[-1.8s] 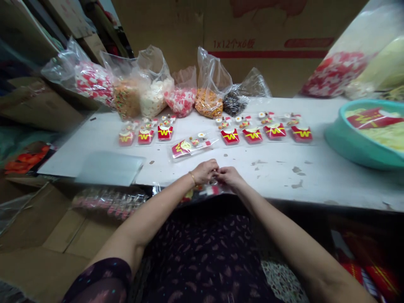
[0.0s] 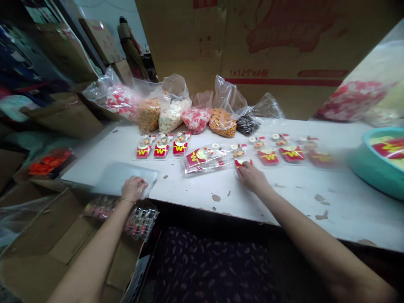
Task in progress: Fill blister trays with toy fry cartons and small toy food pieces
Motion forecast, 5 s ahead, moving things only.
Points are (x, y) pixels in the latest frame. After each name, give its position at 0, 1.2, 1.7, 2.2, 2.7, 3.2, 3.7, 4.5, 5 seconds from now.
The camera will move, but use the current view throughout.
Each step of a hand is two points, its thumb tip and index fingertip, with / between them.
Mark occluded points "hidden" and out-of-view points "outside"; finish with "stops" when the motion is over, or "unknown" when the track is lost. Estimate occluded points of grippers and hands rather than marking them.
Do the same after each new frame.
blister tray with toy fries: (241, 157) (247, 186) (237, 192) (232, 197) (230, 200) (229, 200) (229, 200) (236, 199) (236, 199)
clear plastic sleeve: (129, 180) (192, 188) (186, 191) (184, 192) (187, 191) (200, 199) (203, 201) (219, 200) (219, 200)
left hand: (147, 183)/(146, 184) (211, 189)/(211, 191) (214, 188)/(214, 189) (208, 181)/(208, 184) (207, 186)/(212, 179) (215, 194)/(217, 196) (214, 197)/(224, 193) (219, 196)/(221, 199) (217, 195)/(220, 199)
right hand: (239, 171)/(239, 170) (250, 200)/(246, 174) (240, 206)/(236, 180) (238, 210)/(230, 186) (238, 215)/(225, 190) (229, 205)/(224, 191) (227, 204)/(222, 193) (254, 190)/(251, 186) (256, 189)/(252, 189)

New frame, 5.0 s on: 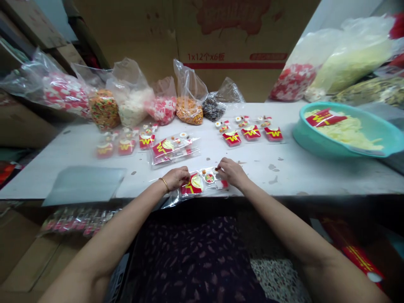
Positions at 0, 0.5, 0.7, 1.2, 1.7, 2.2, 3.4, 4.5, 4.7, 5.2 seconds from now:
blister tray with toy fries: (204, 181) (203, 181) (203, 181) (205, 180) (204, 180) (184, 184) (173, 144) stops
blister tray with toy fries: (230, 135) (230, 135) (230, 135) (230, 135) (230, 135) (230, 135) (224, 131) (225, 167) (223, 170) (214, 177)
clear plastic sleeve: (189, 185) (189, 186) (190, 186) (196, 184) (196, 183) (185, 185) (174, 146) stops
clear plastic sleeve: hidden hidden hidden hidden hidden hidden (90, 183) (170, 178) (172, 177) (164, 189)
left hand: (186, 181)/(189, 184) (186, 180)/(188, 183) (186, 181)/(188, 183) (187, 181)/(188, 183) (198, 175)/(201, 178) (211, 173)/(215, 173) (111, 185)/(110, 186) (190, 179)/(189, 182) (191, 176)/(191, 179) (193, 175)/(193, 175)
right hand: (220, 168)/(217, 169) (223, 177)/(222, 180) (224, 179)/(224, 181) (231, 172)/(227, 173) (217, 174)/(220, 176) (211, 178)/(211, 179) (200, 136)/(201, 127) (233, 179)/(228, 156) (229, 182)/(227, 159) (221, 189)/(216, 166)

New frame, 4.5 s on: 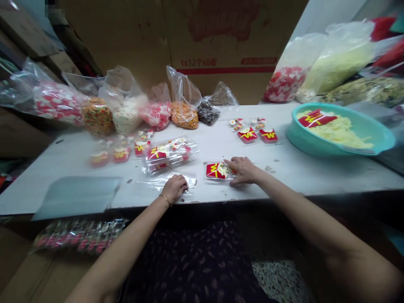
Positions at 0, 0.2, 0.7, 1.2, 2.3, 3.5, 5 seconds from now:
stack of bagged toy food trays: (170, 160) (170, 160) (170, 160) (170, 160) (170, 160) (170, 160) (164, 172)
blister tray with toy fries: (223, 171) (220, 174) (212, 181) (207, 187) (197, 191) (188, 194) hidden
clear plastic sleeve: (167, 185) (168, 184) (161, 197) (157, 194) (179, 196) (186, 195) hidden
left hand: (187, 185)/(186, 188) (188, 182)/(188, 185) (190, 181)/(190, 181) (182, 176)/(183, 179) (193, 187)/(195, 189) (182, 169)/(185, 162) unknown
right hand: (231, 183)/(225, 160) (227, 186)/(223, 163) (219, 194)/(213, 170) (218, 201)/(208, 177) (207, 202)/(196, 179) (215, 180)/(212, 181) (164, 162)/(166, 167)

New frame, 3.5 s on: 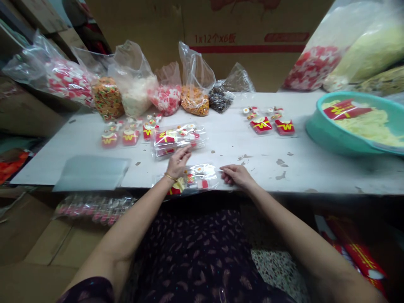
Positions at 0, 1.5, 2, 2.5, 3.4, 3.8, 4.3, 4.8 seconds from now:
stack of bagged toy food trays: (177, 143) (168, 156) (35, 273) (78, 253) stops
blister tray with toy fries: (150, 128) (150, 128) (150, 128) (150, 128) (153, 128) (182, 151) (190, 159) (198, 166)
clear plastic sleeve: hidden hidden hidden hidden hidden (94, 173) (125, 173) (148, 176)
right hand: (223, 169)/(220, 170) (172, 147)/(174, 152) (60, 247)/(62, 224) (94, 234)/(90, 229) (159, 140)/(158, 137) (171, 167)/(175, 170) (197, 169)/(184, 150) (199, 177)/(200, 153)

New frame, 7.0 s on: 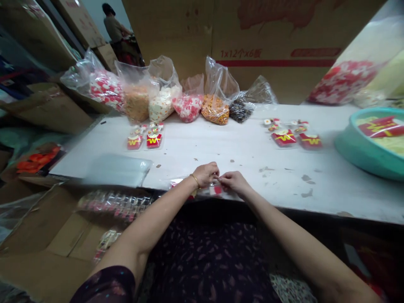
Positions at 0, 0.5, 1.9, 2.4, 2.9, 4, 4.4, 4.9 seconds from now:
blister tray with toy fries: (203, 189) (192, 182) (158, 153) (173, 146) stops
blister tray with toy fries: (154, 136) (154, 136) (233, 156) (242, 167) hidden (221, 178) (216, 184) (217, 183)
blister tray with toy fries: (135, 138) (135, 138) (216, 145) (225, 147) stops
clear plastic sleeve: (199, 189) (191, 184) (161, 153) (174, 145) stops
clear plastic sleeve: hidden hidden hidden (119, 166) (117, 172) (175, 179) (170, 181) (174, 183)
left hand: (215, 176)/(217, 178) (210, 190)/(204, 161) (169, 161)/(170, 139) (147, 156)/(143, 148) (141, 173)/(142, 174) (196, 172)/(195, 170) (194, 169)/(196, 171) (202, 182)/(205, 182)
right hand: (218, 178)/(220, 183) (232, 165)/(232, 169) (215, 155)/(220, 148) (243, 161)/(242, 155) unknown

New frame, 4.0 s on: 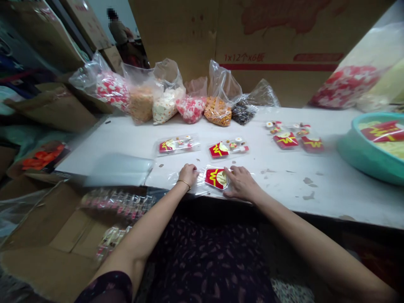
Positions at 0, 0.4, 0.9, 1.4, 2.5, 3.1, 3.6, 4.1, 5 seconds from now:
blister tray with toy fries: (222, 178) (218, 185) (218, 184) (216, 184) (178, 142) stops
blister tray with toy fries: (227, 148) (227, 148) (227, 148) (227, 148) (225, 154) (233, 164) (246, 170) (247, 172) (251, 173)
clear plastic sleeve: (177, 179) (172, 180) (176, 183) (206, 187) (177, 143) stops
clear plastic sleeve: hidden hidden hidden hidden hidden (122, 171) (122, 171) (125, 162) (181, 177)
left hand: (197, 173)/(197, 170) (196, 169)/(198, 172) (204, 182)/(206, 182) (211, 181)/(213, 183) (180, 152)/(186, 134) (133, 173)/(133, 174) (137, 174)/(135, 168) (145, 160)/(146, 158) (207, 177)/(206, 177)
right hand: (224, 193)/(224, 168) (223, 199)/(218, 174) (225, 198)/(216, 173) (236, 175)/(236, 181) (232, 164)/(230, 144) (241, 175)/(240, 157) (251, 180)/(255, 163) (251, 181)/(254, 167) (255, 187)/(259, 167)

